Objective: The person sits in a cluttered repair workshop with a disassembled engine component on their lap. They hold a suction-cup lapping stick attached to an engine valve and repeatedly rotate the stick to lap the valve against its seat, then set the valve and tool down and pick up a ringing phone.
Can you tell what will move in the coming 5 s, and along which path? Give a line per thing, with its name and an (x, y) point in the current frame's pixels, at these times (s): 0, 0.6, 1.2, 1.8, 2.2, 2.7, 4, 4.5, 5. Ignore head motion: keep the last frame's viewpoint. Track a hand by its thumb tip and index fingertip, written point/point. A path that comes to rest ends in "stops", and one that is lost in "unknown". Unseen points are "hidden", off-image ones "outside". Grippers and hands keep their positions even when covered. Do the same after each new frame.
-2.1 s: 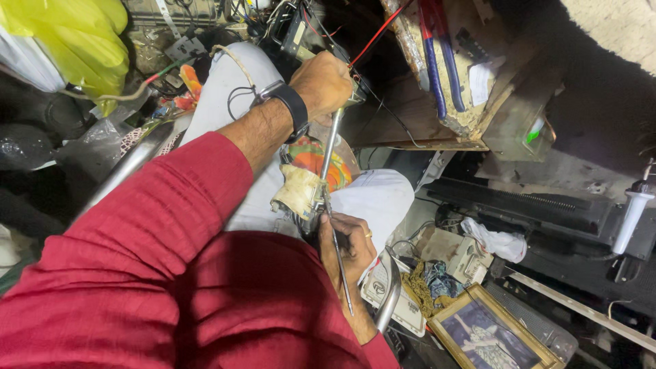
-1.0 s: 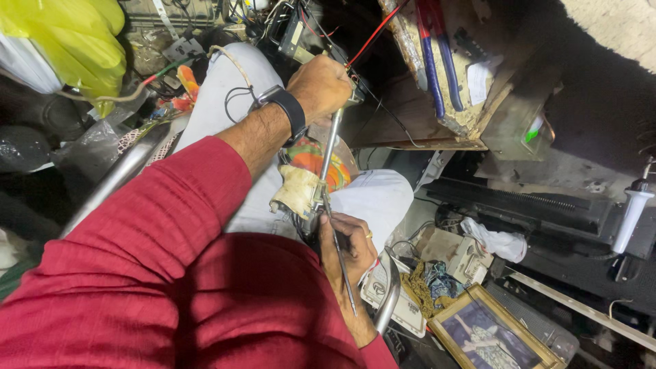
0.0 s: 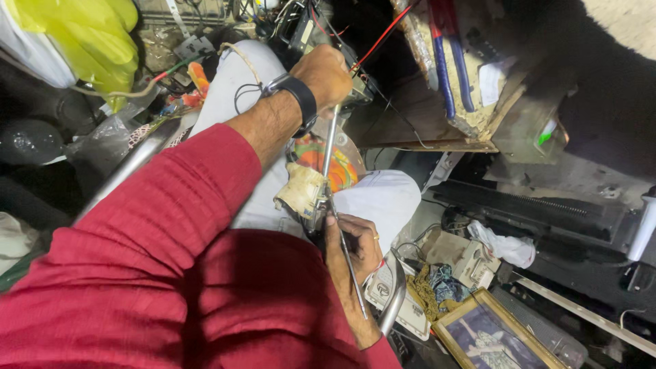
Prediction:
left hand: (343, 83)/(344, 85) (350, 84)/(354, 87) (354, 80)/(355, 85) (356, 78)/(350, 84) (356, 80)/(351, 91) (352, 91)/(361, 92) (356, 83)/(369, 96) (353, 82)/(364, 89) (354, 81)/(362, 89)

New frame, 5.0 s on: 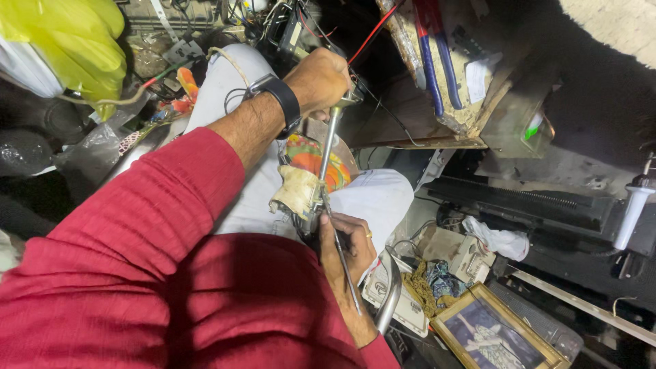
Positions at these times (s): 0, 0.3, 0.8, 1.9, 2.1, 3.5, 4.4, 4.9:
left hand: (344, 83)/(352, 90) (342, 84)/(349, 90) (347, 92)/(351, 92) (351, 92)/(352, 93) (347, 91)/(349, 91) (351, 95)/(351, 96) (349, 93)/(348, 92) (344, 87)/(341, 91)

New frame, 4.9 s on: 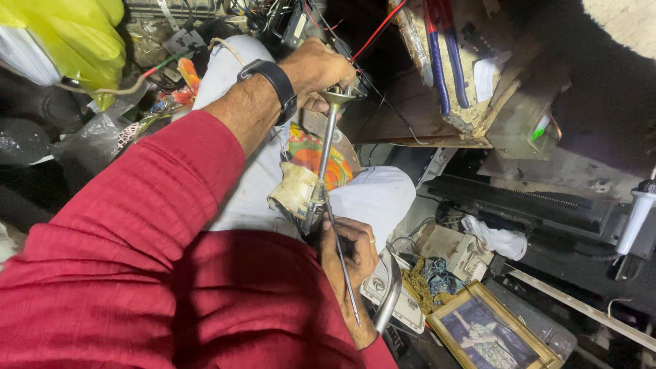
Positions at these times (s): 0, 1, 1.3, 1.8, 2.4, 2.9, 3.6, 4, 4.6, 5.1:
left hand: (348, 82)/(346, 86) (356, 81)/(352, 87) (360, 80)/(356, 84) (363, 92)/(354, 94) (366, 98)/(354, 91) (369, 88)/(340, 91) (367, 98)/(339, 90) (369, 100)/(337, 92) (379, 108)/(343, 97) (376, 103)/(344, 91)

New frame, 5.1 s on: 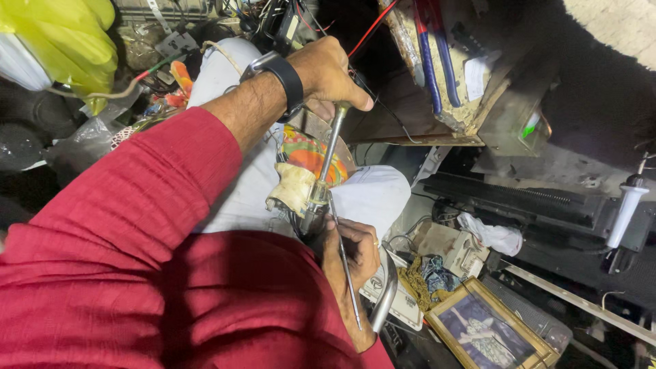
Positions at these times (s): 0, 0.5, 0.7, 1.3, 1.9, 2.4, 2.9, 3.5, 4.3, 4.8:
long thin metal hand tool: (345, 261) (343, 263) (343, 262) (342, 261) (345, 259) (352, 253) (369, 240) (365, 254) (343, 260) (342, 255)
left hand: (369, 103)/(337, 92) (367, 104)/(341, 93) (363, 101)/(335, 98) (360, 100)/(340, 85) (372, 105)/(346, 91) (376, 108)/(356, 95) (375, 106)/(352, 96) (370, 102)/(349, 95) (364, 101)/(349, 94) (370, 104)/(355, 94)
right hand: (331, 222)/(339, 229) (329, 223)/(337, 232) (329, 223)/(337, 231) (327, 223)/(336, 231) (329, 220)/(339, 228) (334, 217)/(342, 223) (339, 208)/(348, 212) (343, 218)/(353, 224) (327, 224)/(338, 230) (326, 220)/(336, 226)

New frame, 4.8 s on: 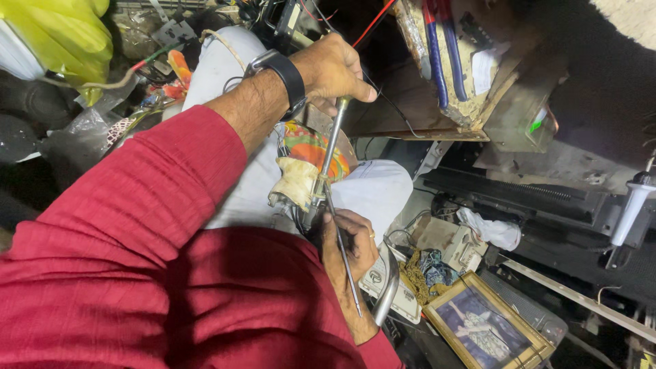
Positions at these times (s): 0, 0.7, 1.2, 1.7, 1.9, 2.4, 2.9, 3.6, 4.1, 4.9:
left hand: (374, 97)/(358, 87) (375, 92)/(355, 85) (376, 91)/(356, 88) (368, 88)/(351, 85) (366, 89)/(340, 83) (374, 89)/(333, 86) (364, 80)/(348, 83) (357, 77)/(348, 85) (359, 76)/(352, 88) (353, 75)/(354, 84)

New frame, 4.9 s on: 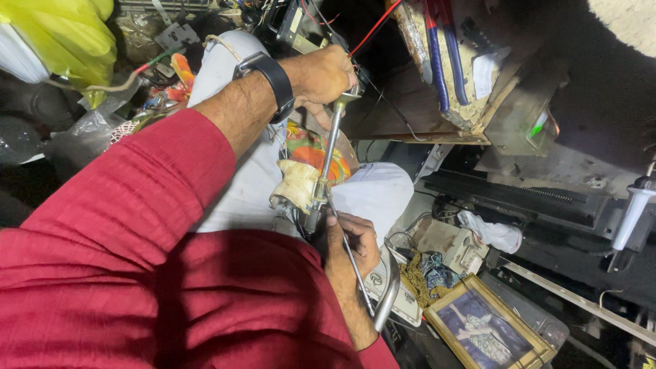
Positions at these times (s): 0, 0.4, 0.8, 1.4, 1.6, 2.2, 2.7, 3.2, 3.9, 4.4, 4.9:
left hand: (354, 79)/(355, 87) (350, 76)/(349, 79) (343, 77)/(348, 83) (355, 87)/(355, 94) (356, 87)/(356, 96) (341, 102)/(341, 103) (343, 84)/(347, 91) (341, 86)/(345, 86) (351, 83)/(351, 92) (346, 81)/(348, 90) (343, 84)/(338, 96)

